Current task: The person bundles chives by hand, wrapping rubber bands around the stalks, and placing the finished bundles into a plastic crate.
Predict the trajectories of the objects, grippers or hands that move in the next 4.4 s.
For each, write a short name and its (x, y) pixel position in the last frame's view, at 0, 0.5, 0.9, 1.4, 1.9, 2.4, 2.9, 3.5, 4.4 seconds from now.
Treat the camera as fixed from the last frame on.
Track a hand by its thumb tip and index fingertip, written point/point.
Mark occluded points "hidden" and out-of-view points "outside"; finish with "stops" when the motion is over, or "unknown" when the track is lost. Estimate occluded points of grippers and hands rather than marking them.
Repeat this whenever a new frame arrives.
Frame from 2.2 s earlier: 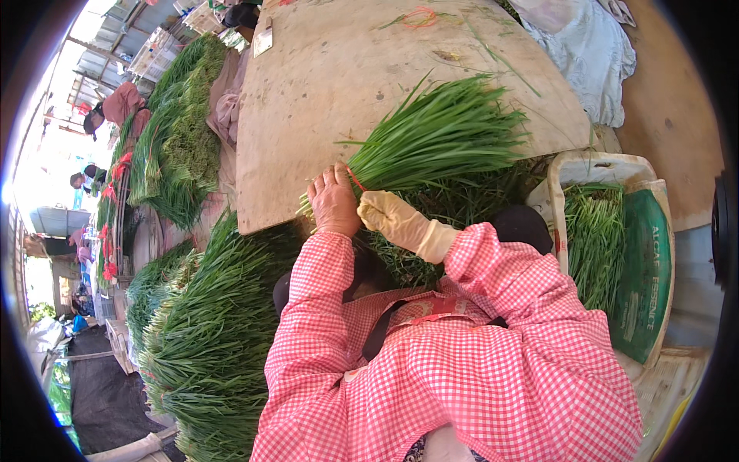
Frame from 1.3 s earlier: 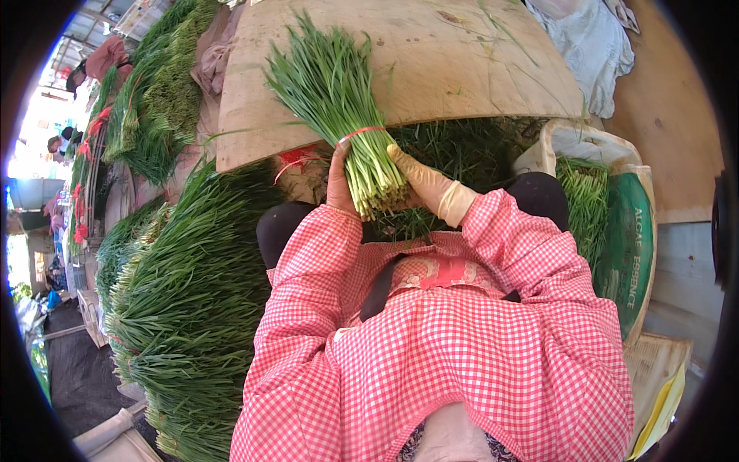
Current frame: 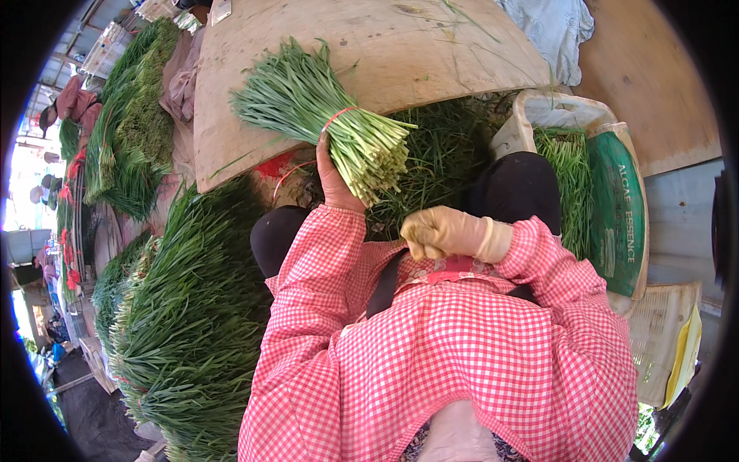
chive bundle with red tie: (323, 115) (319, 115) (331, 79) (384, 100) (359, 109) (362, 111) (368, 114) (371, 115) (372, 120)
left hand: (320, 134)/(353, 118) (320, 138)/(357, 122) (358, 160)/(385, 143) (387, 149)/(382, 135) (361, 138)/(361, 132) (372, 142)/(364, 137) (377, 144)/(369, 138) (372, 144)/(366, 139) (350, 141)/(354, 137)
right hand: (404, 225)/(413, 244) (395, 188)/(397, 204) (427, 112)/(401, 105) (417, 104)/(406, 102) (438, 81)/(431, 68) (362, 110)/(371, 71) (393, 89)/(393, 98) (463, 101)/(455, 75) (441, 84)/(435, 79)

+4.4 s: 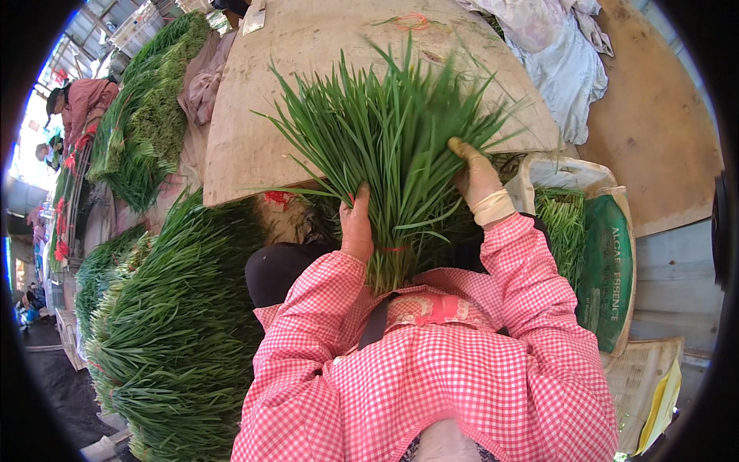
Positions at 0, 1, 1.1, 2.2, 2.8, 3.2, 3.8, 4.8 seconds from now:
chive bundle with red tie: (386, 167) (381, 168) (383, 168) (389, 176) (387, 170) (389, 168) (386, 168) (343, 178)
left hand: (362, 185)/(365, 181) (349, 183)/(363, 177) (349, 184)/(363, 178) (363, 186)/(372, 180) (353, 184)/(365, 176) (352, 185)/(365, 176) (353, 184)/(366, 180) (308, 173)/(335, 161)
right hand: (457, 143)/(452, 136) (408, 170)/(408, 137) (409, 169)/(409, 134) (407, 173)/(409, 163) (416, 166)/(427, 164) (411, 166)/(424, 164) (411, 167)/(406, 160) (410, 175)/(396, 173)

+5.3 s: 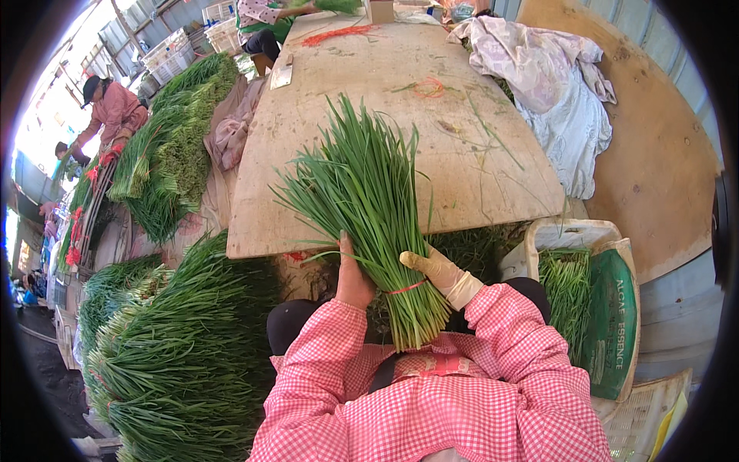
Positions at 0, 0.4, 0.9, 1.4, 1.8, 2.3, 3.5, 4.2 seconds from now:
chive bundle with red tie: (376, 225) (386, 209) (371, 212) (407, 215) (405, 219) (416, 223) (398, 238) (358, 231)
left hand: (343, 233)/(370, 224) (363, 240)/(359, 224) (367, 239)/(363, 230) (409, 249)/(383, 224) (398, 245)/(385, 230) (410, 255)/(396, 232) (378, 247)/(376, 242) (322, 228)/(340, 219)
right hand: (406, 257)/(393, 238) (394, 268)/(405, 231) (391, 281)/(398, 237) (424, 241)/(425, 226) (422, 244)/(419, 226) (434, 226)/(431, 215) (449, 211)/(446, 206) (429, 263)/(425, 250)

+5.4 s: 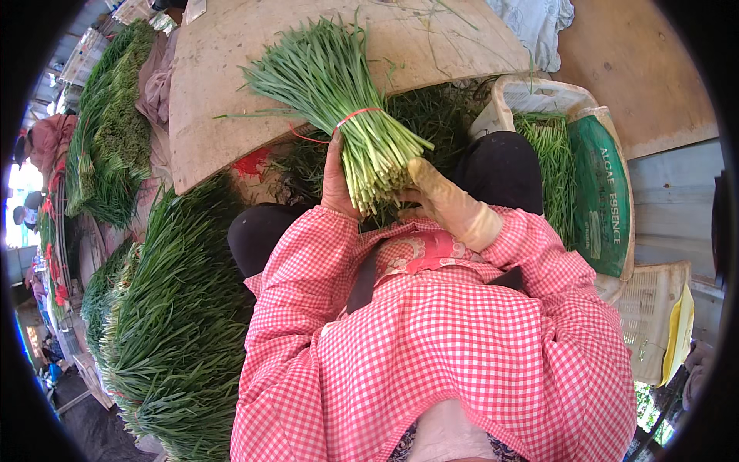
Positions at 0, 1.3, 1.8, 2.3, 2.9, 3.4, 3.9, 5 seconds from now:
chive bundle with red tie: (342, 110) (333, 79) (337, 76) (336, 79) (337, 77) (342, 79) (340, 76) (322, 103)
left hand: (336, 131)/(372, 121) (347, 87)/(380, 73) (347, 86)/(382, 69) (353, 89)/(384, 75) (350, 89)/(390, 78) (363, 91)/(395, 86) (382, 102)/(386, 105) (314, 101)/(333, 95)
right hand: (417, 158)/(390, 160) (420, 135)/(425, 135) (430, 185)/(428, 192) (423, 131)/(429, 127) (437, 150)/(436, 138) (422, 188)/(423, 185) (395, 137)/(414, 84) (406, 164)/(396, 135)

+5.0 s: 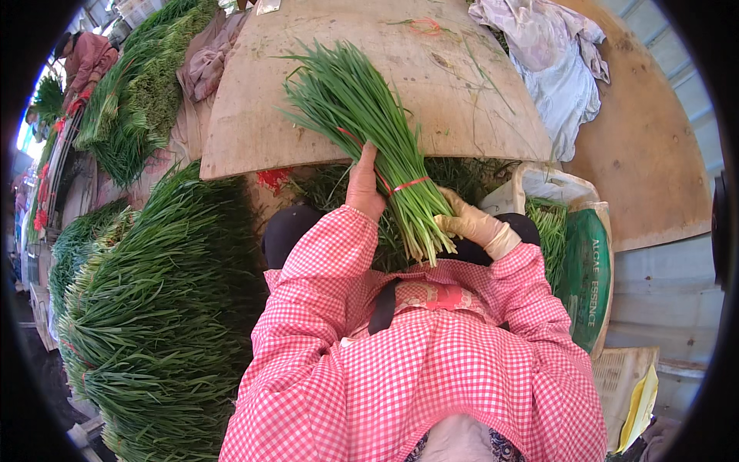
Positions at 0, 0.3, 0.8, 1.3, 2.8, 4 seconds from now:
chive bundle with red tie: (376, 144) (382, 139) (386, 146) (393, 148) (402, 144) (398, 142)
left hand: (371, 139)/(384, 140) (383, 141)/(384, 140) (380, 144)/(383, 145) (389, 147)/(383, 148) (385, 151)/(383, 148) (392, 158)/(375, 150)
right hand: (437, 221)/(429, 193) (414, 193)/(437, 161) (436, 169)/(437, 158) (429, 161)/(427, 159) (437, 147)/(435, 130) (432, 156)/(428, 144)

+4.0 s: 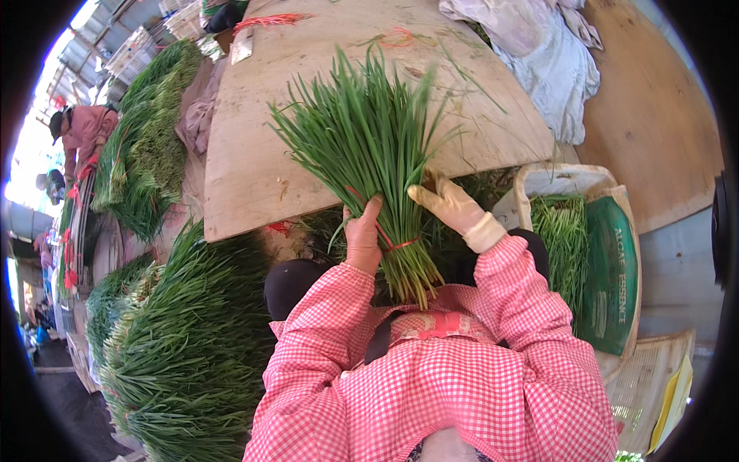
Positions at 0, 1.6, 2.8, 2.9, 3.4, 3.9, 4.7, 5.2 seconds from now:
chive bundle with red tie: (379, 179) (385, 176) (366, 182) (362, 191) (361, 203) (361, 205) (359, 200) (346, 228)
left hand: (377, 196)/(363, 188) (371, 195)/(368, 184) (350, 182)/(362, 176) (341, 182)/(357, 177) (371, 241)/(386, 231) (372, 240)/(388, 234) (383, 236)/(393, 226) (315, 242)/(343, 227)
right hand: (412, 191)/(410, 175) (409, 171)/(415, 122) (421, 210)/(420, 184) (428, 231)/(403, 244) (408, 247)/(386, 256) (392, 254)/(385, 241) (413, 310)/(418, 305) (434, 276)/(424, 219)

